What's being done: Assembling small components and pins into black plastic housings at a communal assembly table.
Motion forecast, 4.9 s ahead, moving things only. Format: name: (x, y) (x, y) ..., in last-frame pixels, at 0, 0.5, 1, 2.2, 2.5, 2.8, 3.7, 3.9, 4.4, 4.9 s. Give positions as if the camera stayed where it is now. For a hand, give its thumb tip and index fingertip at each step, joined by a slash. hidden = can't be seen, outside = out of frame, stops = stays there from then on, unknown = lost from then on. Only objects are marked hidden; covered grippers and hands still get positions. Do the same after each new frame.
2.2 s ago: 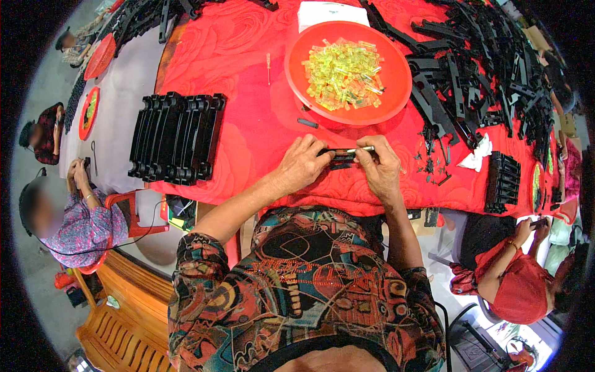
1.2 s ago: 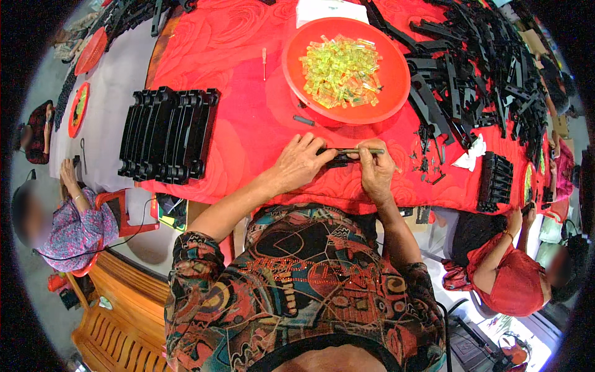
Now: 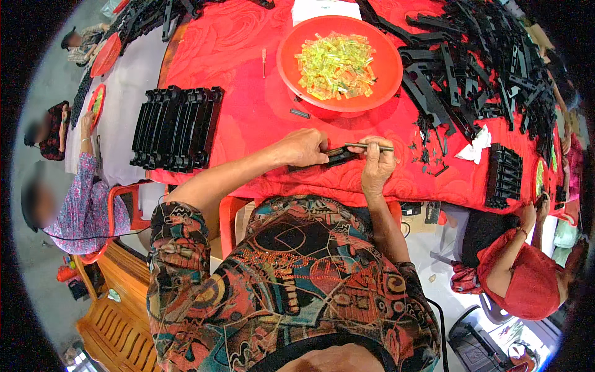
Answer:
long black plastic housing: (331, 156) (327, 155) (328, 155) (337, 149) (339, 152) (341, 154) (344, 143) (344, 148) (337, 142) (337, 141)
slim metal tweezers: (369, 146) (372, 146) (370, 148) (369, 148) (377, 144) (376, 145) (363, 152) (375, 146) (346, 140) (344, 137)
left hand: (322, 160)/(320, 149) (324, 155)/(321, 154) (323, 161)/(328, 155) (329, 148)/(325, 143) (331, 155)/(337, 142) (332, 162)/(342, 146) (339, 156)/(337, 145) (336, 159)/(339, 143) (325, 145)/(332, 138) (328, 137)/(329, 134)
right hand: (374, 142)/(370, 140) (376, 143)/(373, 140) (374, 144)/(371, 142) (371, 145)/(369, 143) (380, 142)/(377, 140) (381, 141)/(377, 140) (348, 152)/(355, 147) (362, 143)/(365, 143) (342, 138)/(349, 140) (341, 137)/(352, 138)

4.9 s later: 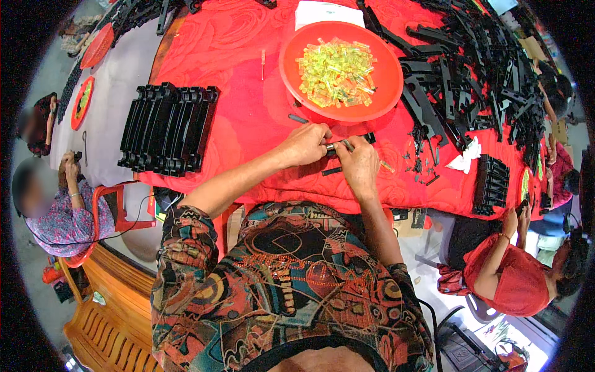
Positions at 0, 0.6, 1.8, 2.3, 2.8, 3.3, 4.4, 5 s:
long black plastic housing: (334, 148) (330, 147) (327, 150) (328, 153) (328, 154) (323, 153) stops
slim metal tweezers: (340, 145) (335, 154) (335, 153) (346, 144) (346, 144) (332, 148) (377, 172) (345, 174)
left hand: (324, 144)/(325, 140) (325, 147)/(325, 141) (317, 151)/(317, 148) (320, 151)/(317, 148) (318, 151)/(318, 146) (315, 153)/(314, 150) (298, 160)/(299, 145) (300, 164)/(308, 152)
right hand: (338, 145)/(348, 146) (331, 150)/(337, 148) (332, 155)/(330, 151) (345, 142)/(347, 139) (341, 143)/(343, 140) (329, 149)/(331, 145) (368, 169)/(368, 166) (341, 176)/(344, 169)

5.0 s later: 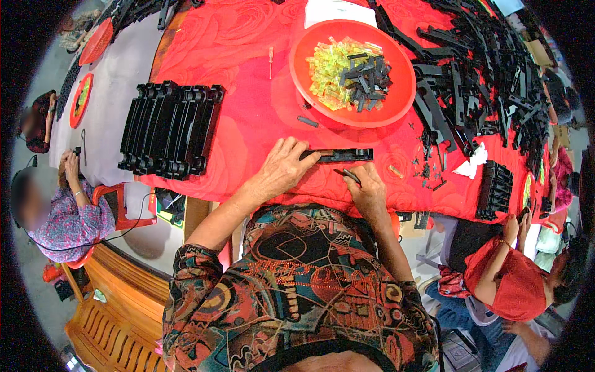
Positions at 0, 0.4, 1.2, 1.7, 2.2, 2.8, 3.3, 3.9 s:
long black plastic housing: (330, 155) (329, 156) (325, 158) (324, 158) (327, 155) (324, 155) (319, 155) (316, 154)
slim metal tweezers: (352, 177) (370, 164) (336, 151) (331, 153) (366, 174) (357, 187) (365, 157) (349, 145)
small black plastic strip: (340, 172) (345, 170) hidden hidden (347, 168) (334, 184) (325, 158) (324, 152)
left hand: (308, 166)/(316, 154) (308, 164)/(317, 154) (312, 168)/(318, 156) (313, 167)/(318, 158) (314, 162)/(312, 151) (326, 186)/(324, 182) (302, 163)/(299, 156) (306, 165)/(307, 154)
right hand: (348, 178)/(352, 172) (363, 167)/(362, 162) (335, 152)/(337, 146) (325, 154)/(326, 151) (361, 174)/(363, 169) (345, 182)/(350, 180) (349, 156)/(353, 161) (337, 146)/(349, 151)

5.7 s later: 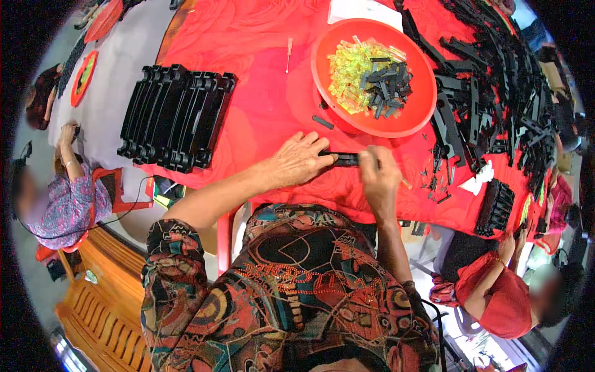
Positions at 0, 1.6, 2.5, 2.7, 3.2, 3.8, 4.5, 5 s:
long black plastic housing: (338, 159) (341, 157) (347, 157) (347, 157) (344, 157) (338, 155) (341, 154) (227, 122)
slim metal tweezers: (374, 159) (369, 156) (369, 160) (365, 156) (383, 160) (350, 156) (377, 168) (361, 189)
left hand: (322, 165)/(332, 157) (328, 164)/(327, 161) (329, 165)/(334, 160) (330, 164)/(334, 160) (326, 164)/(330, 157) (326, 163)/(326, 158) (328, 163)/(328, 156) (225, 148)/(216, 149)
right hand: (362, 155)/(366, 155) (363, 153)/(364, 152) (359, 157)/(363, 156) (358, 154)/(361, 152) (379, 159)/(382, 153) (345, 154)/(349, 152) (366, 162)/(369, 160) (371, 177)/(363, 182)

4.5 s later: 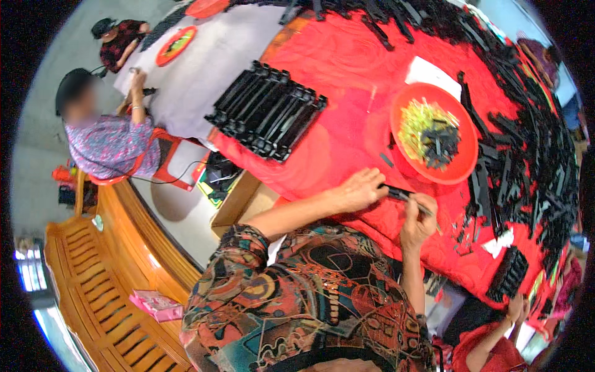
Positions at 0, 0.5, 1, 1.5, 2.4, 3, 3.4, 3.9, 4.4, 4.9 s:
long black plastic housing: (391, 192) (314, 133) (263, 116) (254, 106) hidden hidden hidden hidden hidden hidden
slim metal tweezers: (419, 206) (402, 223) (397, 225) (391, 225) (392, 224) (438, 228) (437, 232) (433, 227) stops
left hand: (378, 197)/(380, 191) (303, 154)/(298, 151) (266, 127)/(258, 119) (280, 114)/(246, 78) (258, 98)/(240, 79) (262, 95)/(239, 78) (295, 103)/(287, 89) (413, 128)/(410, 120) (413, 132)/(416, 126) (409, 116)/(409, 112)
right hand: (412, 199)/(414, 198) (413, 214)/(404, 218) (405, 212)/(396, 219) (397, 211)/(391, 221) (393, 213)/(388, 226) (437, 220)/(426, 225) (434, 230)/(440, 228) (431, 228)/(437, 227) stops

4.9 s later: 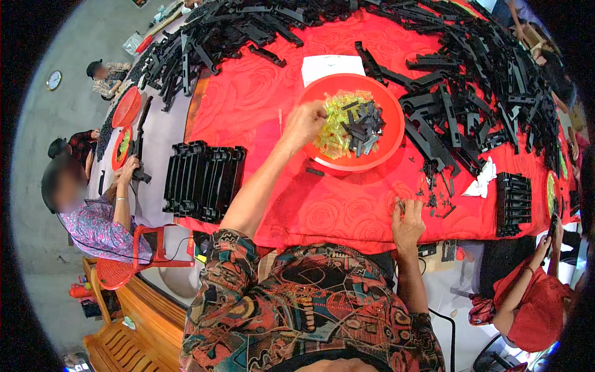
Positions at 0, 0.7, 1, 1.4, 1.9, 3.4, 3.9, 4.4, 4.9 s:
slim metal tweezers: (401, 206) hidden hidden hidden (382, 200) (406, 210) (367, 196) (350, 192) (349, 200)
small black plastic strip: hidden (314, 147) (303, 169) (278, 172) hidden (356, 222) (356, 222) (356, 222) hidden
long black plastic housing: hidden (425, 151) (427, 149) (390, 186) (346, 198) (352, 192) (347, 194) stops
left hand: (321, 119)/(319, 114) (310, 152)/(309, 150) (298, 175)/(298, 164) (273, 178)/(273, 171) (316, 203)/(316, 201) (327, 206)/(328, 188) (327, 204)/(332, 193) (332, 204)/(335, 195) (333, 204)/(338, 193)
right hand: (399, 205)/(404, 205) (425, 156)/(432, 150) (439, 153)/(440, 152) (416, 197)/(417, 191) (368, 199)/(370, 192) (404, 209)/(408, 205) (367, 197)/(367, 190) (354, 197)/(357, 195) (352, 206)/(351, 192)

